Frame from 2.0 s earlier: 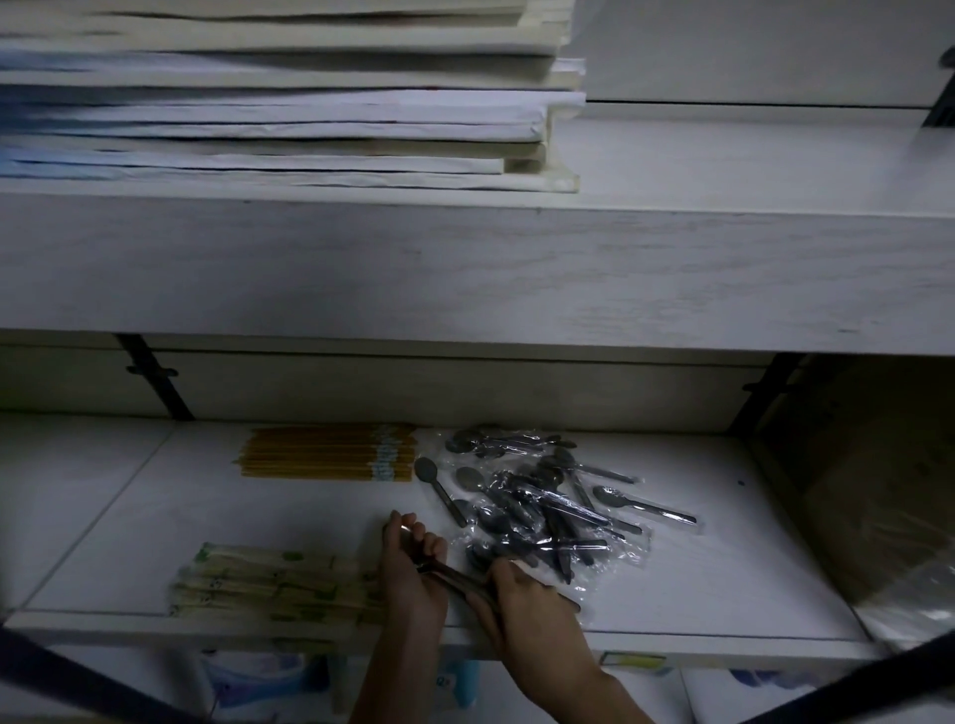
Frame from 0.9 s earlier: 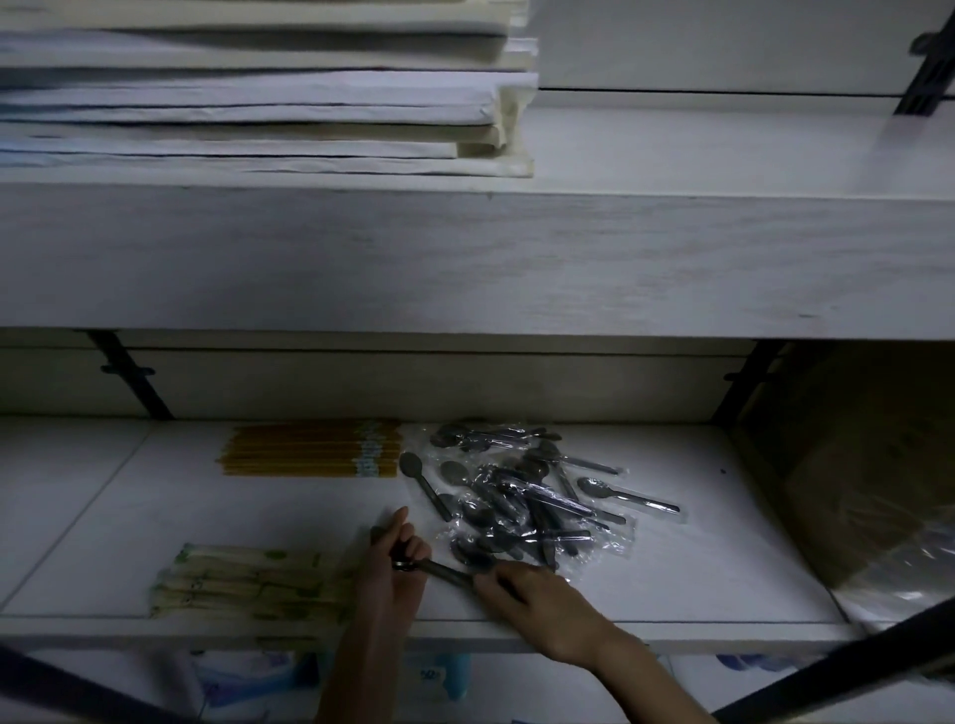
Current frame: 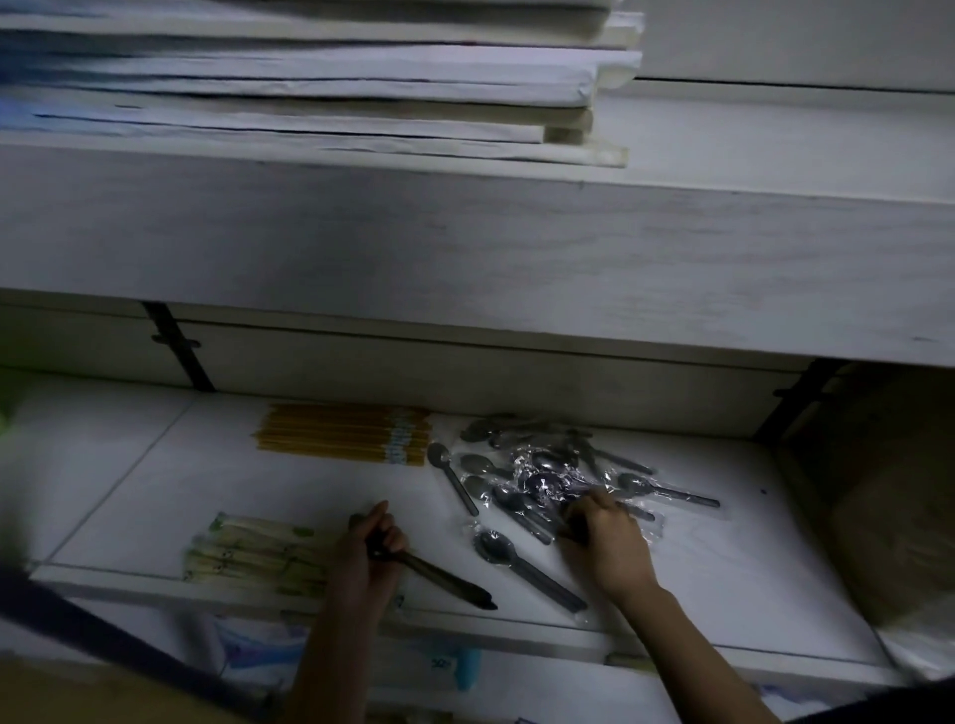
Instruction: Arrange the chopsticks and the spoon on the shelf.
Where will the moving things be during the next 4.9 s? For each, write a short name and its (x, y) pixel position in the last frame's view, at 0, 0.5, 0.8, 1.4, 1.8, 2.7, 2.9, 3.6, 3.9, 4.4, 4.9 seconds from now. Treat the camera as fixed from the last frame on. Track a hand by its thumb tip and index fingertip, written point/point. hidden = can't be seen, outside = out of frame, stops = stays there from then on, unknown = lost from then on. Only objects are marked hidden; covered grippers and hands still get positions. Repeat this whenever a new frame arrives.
stack of metal spoons: (425, 569) (443, 564) (452, 564) (478, 565) (481, 554) (491, 549) (492, 551) (479, 556) (473, 555) (465, 557) (448, 555)
single metal spoon: hidden (585, 505) (585, 496) (527, 499) (493, 531) (498, 543) (498, 547) hidden hidden hidden hidden
pile of wrapped plastic spoons: (540, 493) (547, 506) (547, 506) (547, 506) (547, 506) (547, 506) (547, 506) (547, 499) (549, 497) (564, 507) (546, 515)
left hand: (389, 505)/(381, 514) (409, 499)/(405, 505) (421, 499)/(412, 508) (446, 496)/(438, 505) (440, 494)/(456, 489) (423, 481)/(438, 511) (428, 482)/(444, 518) (425, 493)/(435, 509) (418, 492)/(427, 506) (406, 497)/(418, 510) (387, 498)/(397, 509)
right hand: (570, 527)/(567, 512) (590, 524)/(588, 517) (595, 516)/(584, 511) (559, 521)/(553, 523) (536, 545)/(528, 550) (518, 536)/(521, 569) (519, 548)/(524, 582) (595, 507)/(587, 492) (603, 509)/(605, 483) (507, 526)/(503, 471) (540, 483)/(536, 467)

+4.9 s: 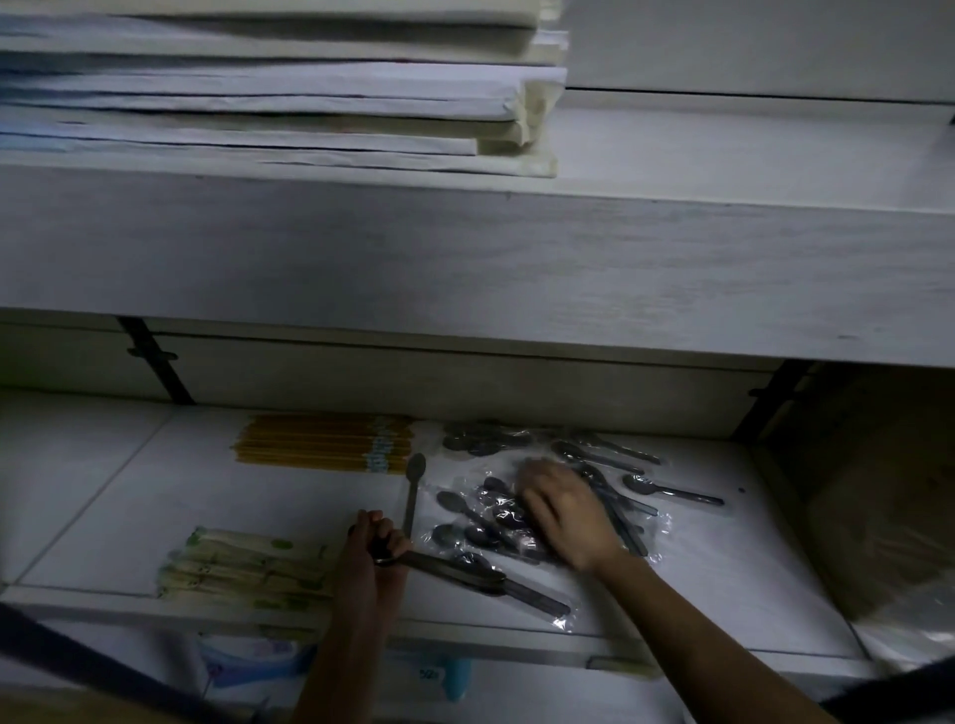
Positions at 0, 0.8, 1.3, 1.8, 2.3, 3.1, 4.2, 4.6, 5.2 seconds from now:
stack of metal spoons: (428, 563) (419, 547) (376, 548) (376, 548) (382, 545) (420, 551) (457, 551) (459, 547) (485, 547)
single metal spoon: hidden hidden hidden (497, 453) (490, 447) (522, 415) (450, 543) (452, 539) hidden
pile of wrapped plastic spoons: (522, 519) (511, 523) (503, 528) (542, 533) stops
left hand: (366, 507)/(375, 518) (357, 487)/(367, 499) (305, 498)/(317, 507) (305, 497)/(317, 504) (315, 494)/(328, 501) (357, 494)/(365, 502) (423, 496)/(438, 503) (418, 476)/(453, 471) (433, 477)/(440, 511)
right hand: (519, 487)/(517, 472) (489, 454)/(492, 415) (493, 463)/(479, 448) (487, 453)/(495, 456) (477, 449)/(485, 449) (524, 411)/(520, 416) (454, 550)/(429, 495) (474, 548)/(431, 496) (496, 560)/(494, 533)

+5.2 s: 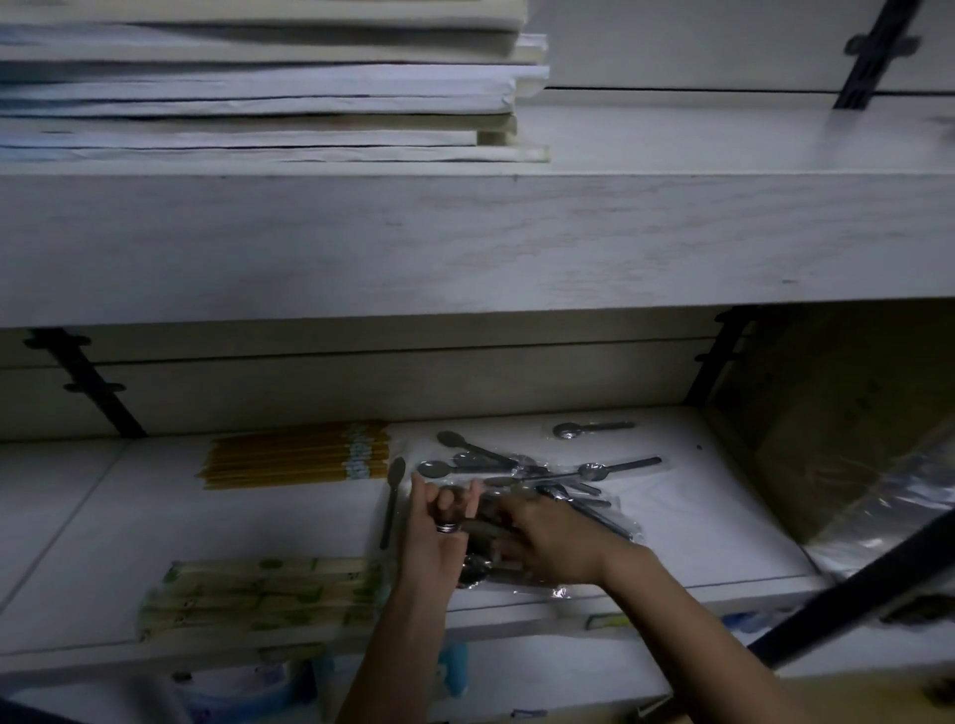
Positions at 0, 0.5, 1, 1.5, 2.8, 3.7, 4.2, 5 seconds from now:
stack of metal spoons: (482, 528) (555, 555) (787, 504) (806, 477) (859, 470) (730, 464) stops
pile of wrapped plastic spoons: (525, 493) (525, 493) (525, 493) (525, 493) (525, 493) (516, 517) (511, 511) (524, 511)
left hand: (422, 471)/(435, 501) (481, 460)/(486, 496) (629, 473)/(632, 478) (700, 516)/(708, 503) (641, 490)/(676, 489) (485, 530)/(479, 496) (449, 509)/(472, 472) (501, 519)/(513, 467)
right hand: (494, 539)/(488, 515) (535, 561)/(538, 572) (701, 521)/(698, 536) (709, 501)/(705, 504) (700, 489)/(690, 469) (578, 510)/(569, 496) (549, 471)/(546, 464) (547, 474)/(541, 471)

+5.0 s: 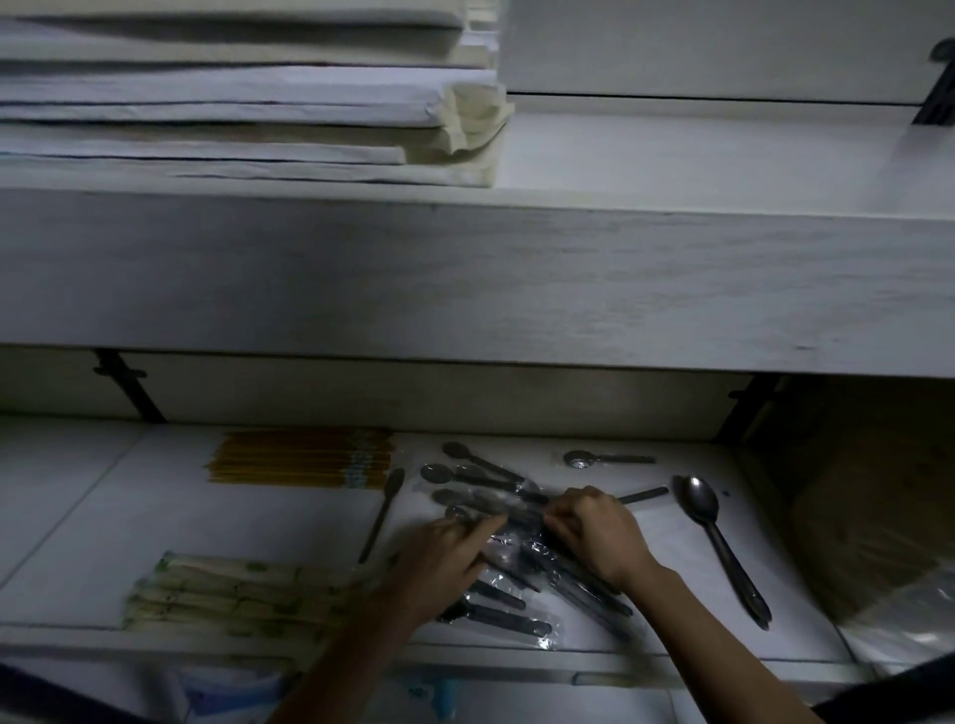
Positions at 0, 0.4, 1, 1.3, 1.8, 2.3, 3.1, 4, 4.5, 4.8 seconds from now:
pile of wrapped plastic spoons: (515, 548) (501, 545) (500, 547) (498, 544) (496, 544) (504, 541) (504, 541) (498, 543) (504, 541) (493, 542)
wrapped plastic spoon: (380, 515) (392, 489) (377, 485) (434, 541) hidden hidden hidden hidden hidden hidden
wrapped plastic spoon: (633, 497) (633, 497) (633, 497) (633, 497) (633, 497) (615, 505) (518, 479) hidden hidden hidden
left hand: (491, 551)/(509, 497) (408, 515)/(399, 486) (379, 498)/(377, 496) (437, 536)/(430, 528) (485, 586)/(474, 568) (477, 610)/(479, 589) (420, 567)/(425, 567) (409, 525)/(416, 509) (500, 630)/(492, 557) (525, 613)/(502, 550)
right hand: (547, 508)/(542, 503) (549, 597)/(568, 572) (573, 644)/(578, 613) (583, 615)/(577, 581) (508, 526)/(506, 516) (637, 497)/(617, 469) (603, 459)/(603, 447) (526, 477)/(514, 460) (534, 506)/(533, 480) (492, 510)/(502, 498)

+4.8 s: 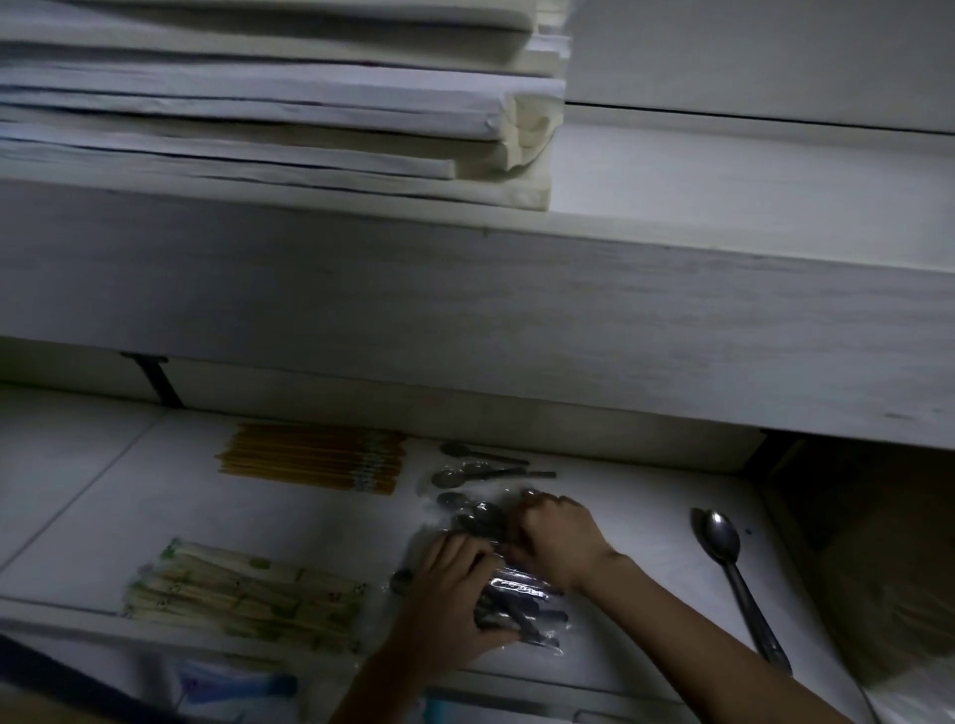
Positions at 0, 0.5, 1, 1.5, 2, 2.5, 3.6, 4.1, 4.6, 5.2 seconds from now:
pile of wrapped plastic spoons: (500, 564) (499, 565) (505, 561) (510, 562) (513, 566) (515, 566) (525, 568) (511, 560) (502, 535) (508, 534)
left hand: (528, 644)/(509, 574) (484, 606)/(458, 532) (446, 529)/(428, 495) (461, 492)/(455, 476) (438, 514)/(429, 494) (444, 516)/(437, 493) (419, 517)/(428, 498) (489, 463)/(473, 450) (474, 460)/(481, 442) (461, 526)/(436, 495)
right hand: (501, 530)/(512, 517) (474, 492)/(466, 478) (588, 497)/(567, 487) (570, 516)/(564, 499) (644, 548)/(626, 537) (565, 542)/(563, 530) (552, 525)/(540, 517) (525, 642)/(540, 536) (527, 587)/(521, 506) (561, 535)/(581, 508)

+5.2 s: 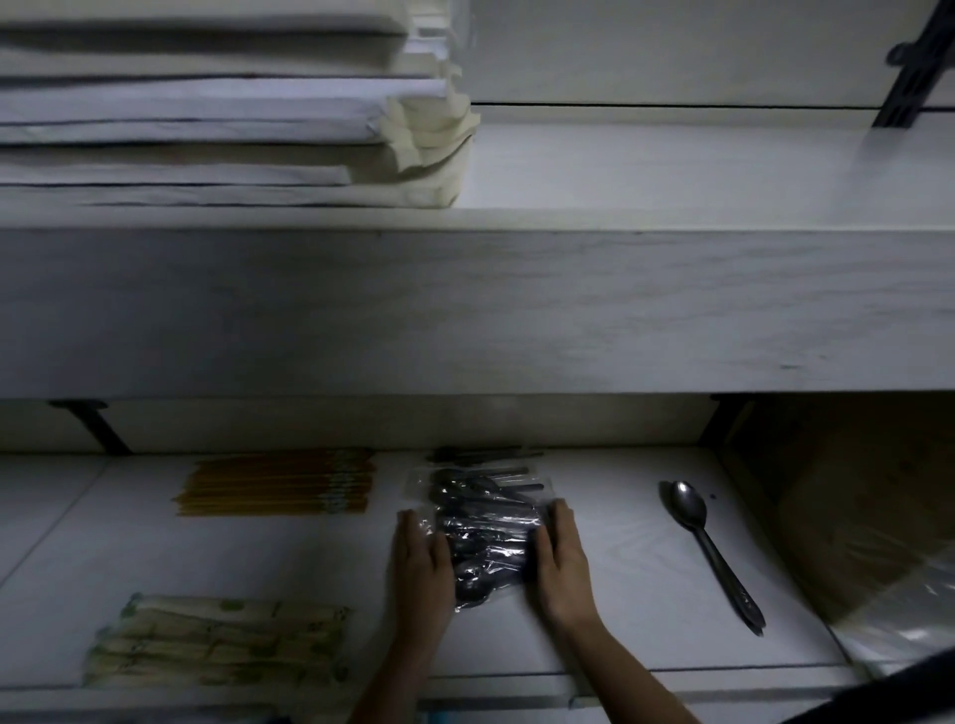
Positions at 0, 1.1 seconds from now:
stack of metal spoons: (715, 554) (652, 527)
left hand: (438, 532)/(410, 506) (493, 564)/(502, 561)
right hand: (538, 526)/(554, 497) (651, 536)/(645, 528)

